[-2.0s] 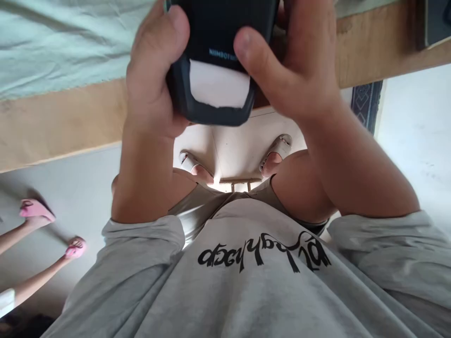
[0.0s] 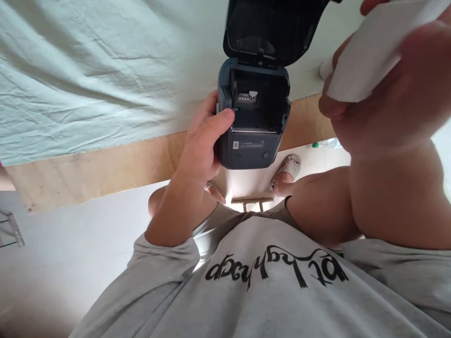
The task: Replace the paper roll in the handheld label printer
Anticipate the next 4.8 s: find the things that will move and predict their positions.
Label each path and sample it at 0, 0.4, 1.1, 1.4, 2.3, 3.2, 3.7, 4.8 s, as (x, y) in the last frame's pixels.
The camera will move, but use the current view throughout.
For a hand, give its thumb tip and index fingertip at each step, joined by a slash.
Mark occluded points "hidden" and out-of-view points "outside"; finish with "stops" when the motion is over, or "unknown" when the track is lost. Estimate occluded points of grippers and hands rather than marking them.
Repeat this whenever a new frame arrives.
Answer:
thick white paper roll with narrow core: (377, 52) (312, 77) (307, 79) stops
thin white paper roll with wide core: (351, 49) (351, 49) (389, 102) (372, 108) (344, 108) (339, 99) (336, 94) (351, 93)
right hand: (387, 42)/(351, 33) (290, 107)/(307, 67) (437, 42)/(424, 24) (397, 79)/(378, 68) (323, 123)/(339, 88) (329, 113)/(329, 92) (330, 111)/(326, 73) (318, 113)/(350, 61)

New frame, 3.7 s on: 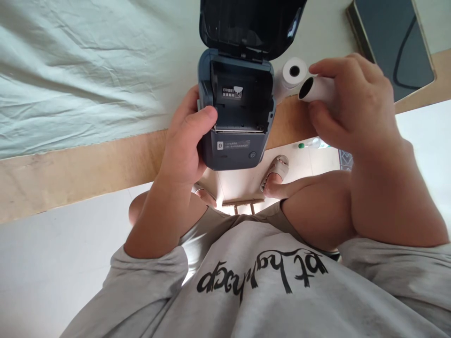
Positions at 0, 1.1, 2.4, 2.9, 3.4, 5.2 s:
dark handheld label printer: (236, 104) (236, 104) (236, 108) (227, 105) (239, 112) (243, 99)
thin white paper roll with wide core: (319, 90) (333, 88) (247, 88) (228, 115) (241, 145) (240, 123)
left hand: (210, 98)/(228, 91) (212, 96)/(228, 89) (211, 105)/(225, 89) (229, 132)/(214, 69) (236, 143)/(215, 69) (193, 78)/(234, 84)
right hand: (314, 110)/(309, 72) (303, 111)/(331, 59) (270, 101)/(249, 90) (241, 153)/(241, 140) (300, 65)/(289, 89) (287, 93)/(342, 103)

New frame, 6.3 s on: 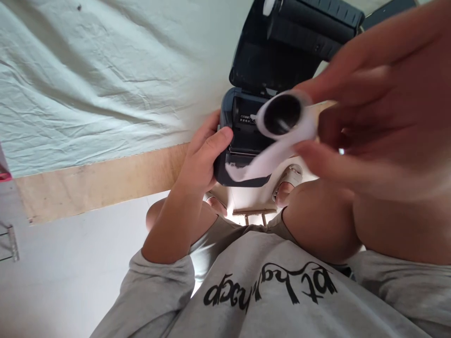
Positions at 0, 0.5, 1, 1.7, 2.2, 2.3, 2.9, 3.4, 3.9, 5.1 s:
dark handheld label printer: (252, 127) (252, 127) (246, 122) (246, 123) (247, 122) (247, 123) (243, 127) (253, 124) (247, 131) (248, 131)
thick white paper roll with narrow core: (299, 96) (299, 96) (299, 96) (293, 101) (312, 75) (278, 101) (247, 134) (253, 143) (251, 158) (250, 158)
thin white paper roll with wide core: (285, 117) (365, 53) (347, 59) stops
left hand: (225, 124)/(244, 120) (230, 121)/(247, 114) (215, 113)/(235, 113) (220, 113)/(237, 112) (228, 120)/(238, 111) (232, 126)/(238, 112) (237, 144)/(228, 94) (243, 163)/(225, 97) (238, 129)/(242, 114) (218, 127)/(230, 120)
right hand: (302, 133)/(306, 79) (332, 75)/(342, 53) (321, 110)/(340, 57) (286, 121)/(280, 88) (309, 116)/(317, 50) (290, 125)/(286, 81) (262, 162)/(264, 155) (343, 86)/(348, 14) (263, 134)/(261, 93) (272, 154)/(265, 85)

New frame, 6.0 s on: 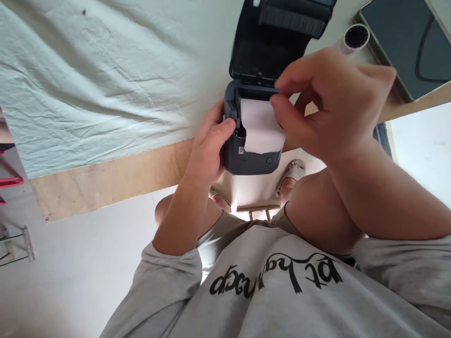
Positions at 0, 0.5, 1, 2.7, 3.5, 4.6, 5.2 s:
dark handheld label printer: (256, 118) (258, 121) (255, 121) (257, 119) (255, 120) (258, 126) (261, 126)
thick white paper roll with narrow core: (259, 118) (261, 132) (352, 45) hidden hidden (302, 83) (302, 83)
thin white paper roll with wide core: (352, 41) (352, 41) hidden (304, 99) (257, 106) (260, 152) (258, 160)
left hand: (231, 112)/(249, 103) (237, 120)/(245, 100) (230, 117)/(237, 93) (230, 112)/(241, 93) (231, 114)/(244, 95) (254, 152)/(240, 91) (250, 135)/(255, 111)
right hand: (285, 100)/(277, 94) (267, 138)/(268, 110) (324, 66)/(324, 45) (292, 125)/(287, 86) (269, 116)/(270, 109) (295, 116)/(312, 131) (275, 136)/(294, 138)

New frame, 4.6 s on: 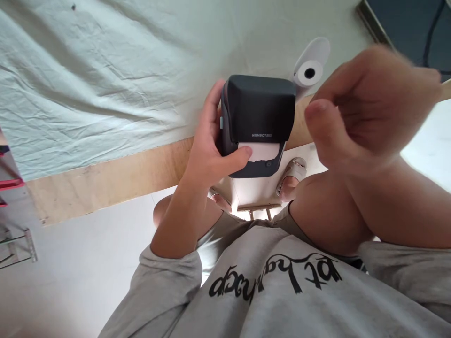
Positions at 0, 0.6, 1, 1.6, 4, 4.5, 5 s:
dark handheld label printer: (257, 124) (261, 124) (263, 113) (253, 106) (252, 106) (256, 104) (257, 106)
thin white paper roll with wide core: (259, 152) (257, 160) (261, 153) (256, 141) hidden (361, 40) (375, 36)
left hand: (253, 152)/(238, 87) (249, 135)/(254, 108) (247, 125)/(250, 86) (204, 89)/(248, 89) (194, 94)/(245, 92) (207, 94)/(247, 88) (220, 94)/(249, 90)
right hand: (298, 112)/(316, 128) (276, 135)/(296, 136) (282, 124)/(287, 127) (270, 126)/(275, 125) unknown

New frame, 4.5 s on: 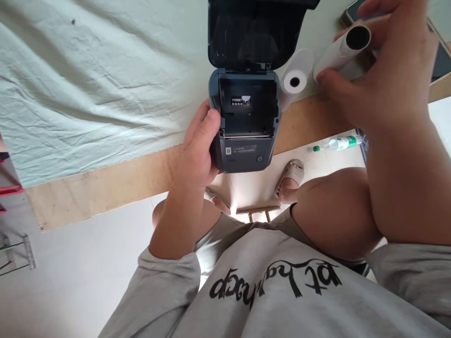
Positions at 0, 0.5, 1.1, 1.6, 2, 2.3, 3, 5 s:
thick white paper roll with narrow core: (292, 84) (291, 87) (295, 95) (298, 96) (298, 96) (291, 83) (246, 125) (249, 144)
thin white paper roll with wide core: (343, 51) (355, 48) stops
left hand: (197, 105)/(236, 98) (209, 105)/(239, 99) (214, 105)/(235, 99) (211, 102)/(235, 96) (212, 107)/(233, 101) (232, 116)/(235, 102) (241, 138)/(228, 97) (206, 103)/(235, 108)
right hand: (328, 84)/(362, 10) (284, 108)/(281, 71) (291, 116)/(282, 79) (296, 117)/(286, 71) (290, 114)/(286, 71) (291, 120)/(286, 71) (263, 154)/(263, 139) (276, 138)/(291, 43)

